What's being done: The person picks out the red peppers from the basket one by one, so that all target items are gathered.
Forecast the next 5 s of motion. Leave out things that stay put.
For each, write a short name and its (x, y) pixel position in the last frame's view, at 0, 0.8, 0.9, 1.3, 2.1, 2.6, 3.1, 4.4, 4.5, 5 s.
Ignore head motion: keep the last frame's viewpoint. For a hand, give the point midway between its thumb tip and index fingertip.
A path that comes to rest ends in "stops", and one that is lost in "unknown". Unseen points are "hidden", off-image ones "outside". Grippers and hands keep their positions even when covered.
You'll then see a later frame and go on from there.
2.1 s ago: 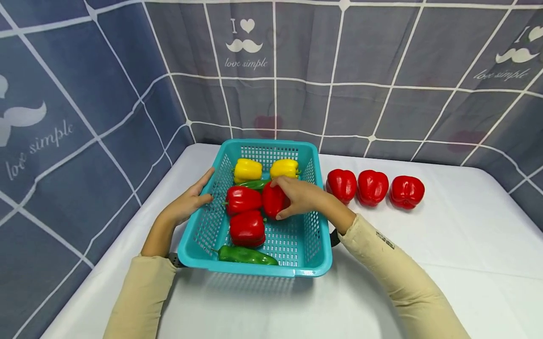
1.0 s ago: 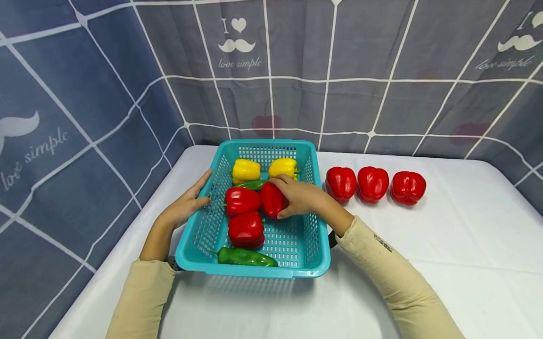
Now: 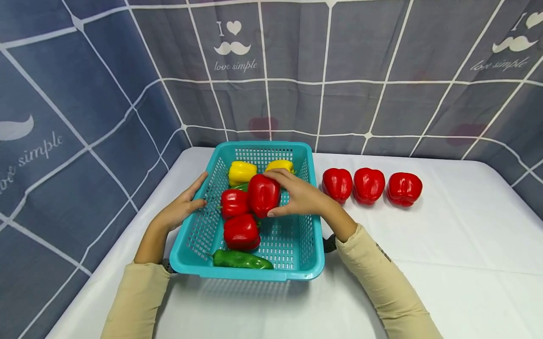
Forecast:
red bell pepper: (264, 195) (293, 191) (299, 190) (319, 193) (348, 208) (343, 219) (346, 219) (345, 225) (324, 239) (324, 239)
right hand: (263, 195) (293, 192) (299, 191) (316, 195) (341, 210) (338, 220) (340, 222) (347, 222) (349, 223) (354, 222)

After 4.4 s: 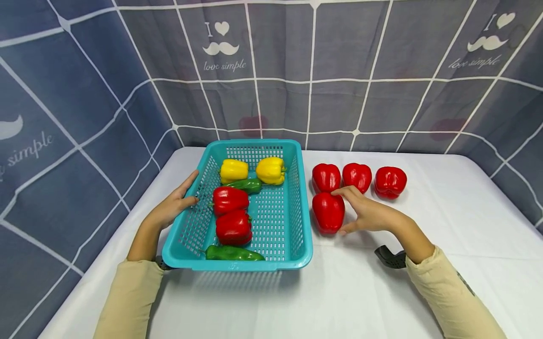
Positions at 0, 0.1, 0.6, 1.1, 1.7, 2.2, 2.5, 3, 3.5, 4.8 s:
red bell pepper: (328, 213) (310, 228) stops
red bell pepper: (231, 200) (231, 200) (231, 200) (231, 200) (231, 200) (231, 200) (229, 200) (234, 198) (240, 199) (262, 202)
right hand: (335, 215) (337, 216) (341, 214) (309, 176) (245, 161) (224, 189) (225, 197) (233, 200) (238, 200) (261, 198)

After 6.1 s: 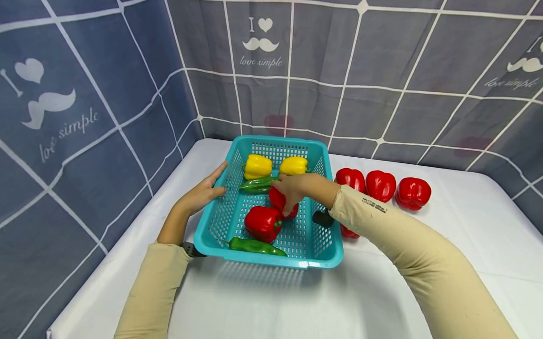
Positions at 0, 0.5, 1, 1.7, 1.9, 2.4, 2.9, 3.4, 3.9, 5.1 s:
red bell pepper: (283, 201) (280, 198) (276, 196) (306, 182) (322, 178) (345, 184) (369, 188) (397, 192) (404, 204) (395, 219)
right hand: (275, 199) (273, 199) (271, 198) (300, 182) (317, 178) (340, 184) (364, 187) (393, 192) (399, 204) (391, 222)

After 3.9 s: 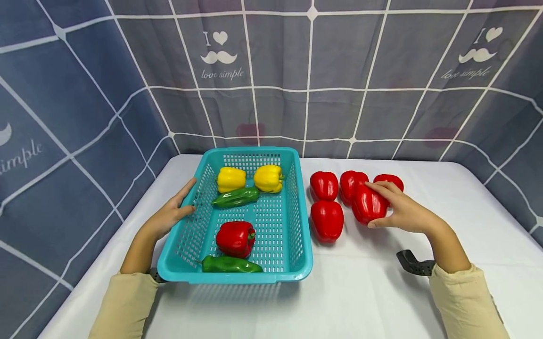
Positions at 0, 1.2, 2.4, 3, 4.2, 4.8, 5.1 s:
red bell pepper: (369, 203) (363, 220) (364, 221) (362, 224) (346, 219) stops
right hand: (366, 203) (360, 222) (360, 222) (356, 223) (328, 210) (252, 245) (246, 253)

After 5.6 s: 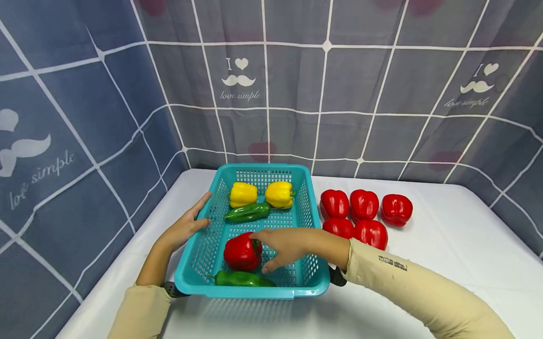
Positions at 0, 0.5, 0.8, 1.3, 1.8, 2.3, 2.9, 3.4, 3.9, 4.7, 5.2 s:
red bell pepper: (243, 252) (245, 248) (241, 247) (229, 249) (228, 248) (228, 248) (227, 249) (226, 249) (227, 249) (235, 249) (237, 246)
right hand: (253, 258) (262, 253) (249, 247) (232, 249) (227, 249) (226, 249) (225, 249) (225, 249) (225, 249) (232, 247) (236, 245)

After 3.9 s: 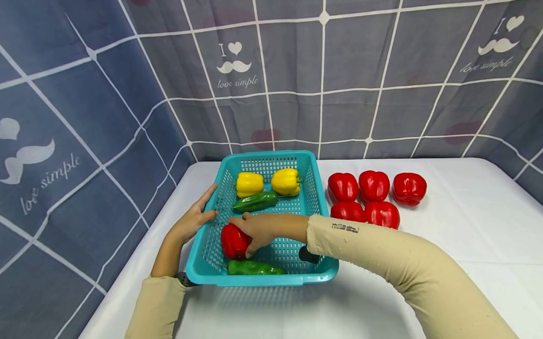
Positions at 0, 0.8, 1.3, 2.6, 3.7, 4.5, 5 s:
red bell pepper: (236, 241) (243, 240) (245, 238) (274, 215) (329, 194) (375, 190) (396, 193)
right hand: (232, 241) (239, 239) (242, 236) (272, 215) (332, 193) (378, 192) (401, 194)

